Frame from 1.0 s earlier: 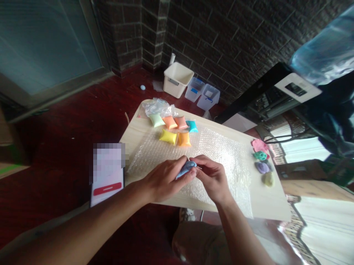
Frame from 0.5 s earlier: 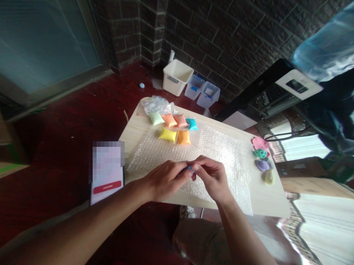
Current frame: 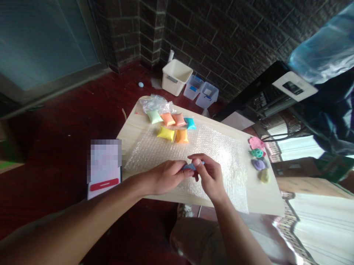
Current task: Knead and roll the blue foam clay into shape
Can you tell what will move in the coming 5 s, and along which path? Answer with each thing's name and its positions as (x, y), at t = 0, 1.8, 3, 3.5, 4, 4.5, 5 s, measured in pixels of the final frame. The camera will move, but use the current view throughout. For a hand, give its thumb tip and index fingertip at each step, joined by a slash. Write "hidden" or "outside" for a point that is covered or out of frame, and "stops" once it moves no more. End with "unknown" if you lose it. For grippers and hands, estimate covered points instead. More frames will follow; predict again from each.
blue foam clay: (191, 166) (200, 160) (208, 187) (209, 188) (200, 197) (184, 190) (186, 193)
left hand: (196, 170)/(194, 178) (188, 156)/(203, 141) (218, 198)/(206, 198) (214, 201)/(205, 193) (213, 214)/(198, 213) (193, 198)/(187, 191) (176, 188)/(178, 192)

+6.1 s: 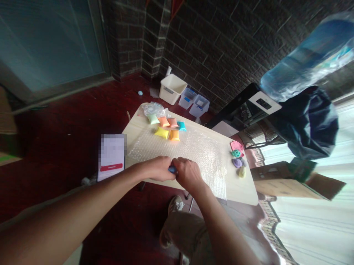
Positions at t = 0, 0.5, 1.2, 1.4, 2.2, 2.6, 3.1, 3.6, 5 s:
blue foam clay: (173, 169) (176, 161) (175, 165) (177, 162) (181, 162) (169, 175) (172, 173) (169, 173) (182, 163)
left hand: (172, 175)/(169, 175) (168, 161)/(171, 161) (177, 170)/(173, 165) (178, 168)/(178, 165) (182, 163)/(176, 173) (186, 165)/(180, 176) (186, 166)/(179, 175) (184, 163)/(180, 174) (185, 163)/(184, 170)
right hand: (176, 169)/(173, 169) (180, 159)/(181, 171) (180, 167)/(178, 160) (179, 169)/(178, 154) (181, 171)/(179, 158) (180, 165)/(180, 172) (183, 171)/(180, 167) (184, 169)/(181, 163) (187, 166)/(186, 164)

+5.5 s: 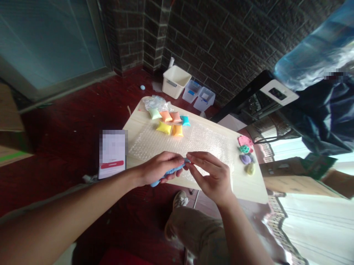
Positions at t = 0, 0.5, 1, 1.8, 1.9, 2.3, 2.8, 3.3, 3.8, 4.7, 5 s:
blue foam clay: (170, 172) (181, 166) (188, 164) (187, 165) (188, 165) (187, 166) (184, 168) (186, 168) stops
left hand: (187, 161)/(183, 171) (189, 173)/(183, 175) (190, 170)/(181, 176) (190, 172)/(179, 175) (189, 170)/(180, 176) (190, 172)/(179, 175) (185, 180)/(183, 170) (185, 177)/(179, 174) (184, 172)/(177, 173) (183, 171)/(184, 162) (179, 168)/(183, 166)
right hand: (191, 166)/(184, 158) (189, 168)/(186, 160) (188, 169)/(185, 160) (189, 169)/(186, 165) (188, 173)/(185, 160) (189, 168)/(186, 163) (187, 168)/(184, 166) (186, 170)/(184, 168) (187, 172)/(184, 165) (187, 170)/(186, 165) (187, 169)/(184, 168)

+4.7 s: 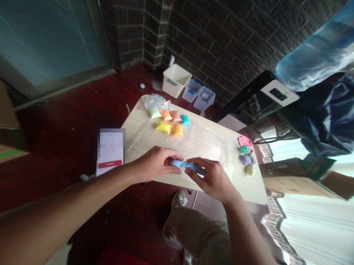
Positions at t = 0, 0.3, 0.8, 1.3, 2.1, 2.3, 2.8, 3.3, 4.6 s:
blue foam clay: (186, 165) (187, 167) (187, 163) (188, 164) (188, 164) (188, 160) (185, 161) (184, 162) (178, 169)
left hand: (182, 172)/(184, 163) (179, 169)/(182, 166) (182, 164)/(186, 159) (184, 165)/(184, 162) (183, 163)/(192, 156) (178, 149)/(181, 147) (174, 168)/(183, 158) (187, 170)/(186, 168) (185, 157)/(183, 175)
right hand: (187, 170)/(186, 166) (186, 169)/(184, 169) (186, 167)/(183, 161) (183, 170)/(182, 159) (184, 169)/(179, 162) (185, 169)/(188, 156) (186, 171)/(189, 156) stops

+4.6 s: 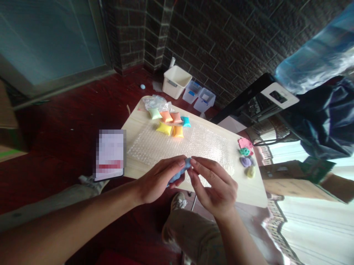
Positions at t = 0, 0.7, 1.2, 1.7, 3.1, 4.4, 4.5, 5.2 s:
blue foam clay: (179, 172) (181, 174) (182, 167) (183, 163) (179, 166) stops
left hand: (186, 160)/(183, 178) (187, 165)/(182, 183) (188, 170)/(188, 172) (186, 168)/(187, 165) (184, 169)/(185, 166) (184, 171)/(185, 163) (185, 169)/(185, 163) (186, 170)/(187, 167)
right hand: (193, 176)/(192, 161) (188, 177)/(186, 165) (190, 171)/(188, 162) (189, 167)/(187, 162) (189, 170)/(187, 162) (188, 168)/(186, 164) (190, 167)/(188, 161) (193, 167)/(189, 160)

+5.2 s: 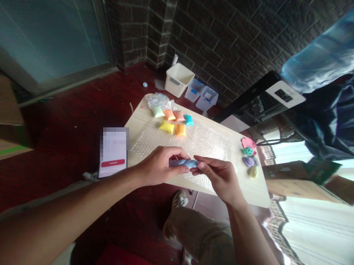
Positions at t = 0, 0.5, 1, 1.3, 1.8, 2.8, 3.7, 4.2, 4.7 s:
left hand: (190, 169)/(190, 165) (188, 168)/(190, 164) (190, 170)/(186, 175) (191, 166)/(187, 173) (189, 173)/(186, 173) (189, 169)/(185, 173) (189, 171)/(186, 173) (190, 169)/(186, 178) (188, 173)/(182, 180)
right hand: (197, 165)/(193, 158) (196, 168)/(195, 160) (192, 171)/(189, 164) (193, 172)/(189, 164) (190, 175)/(188, 161) (190, 174)/(189, 163) (192, 171)/(190, 167) (191, 175)/(186, 166) (191, 174)/(185, 167)

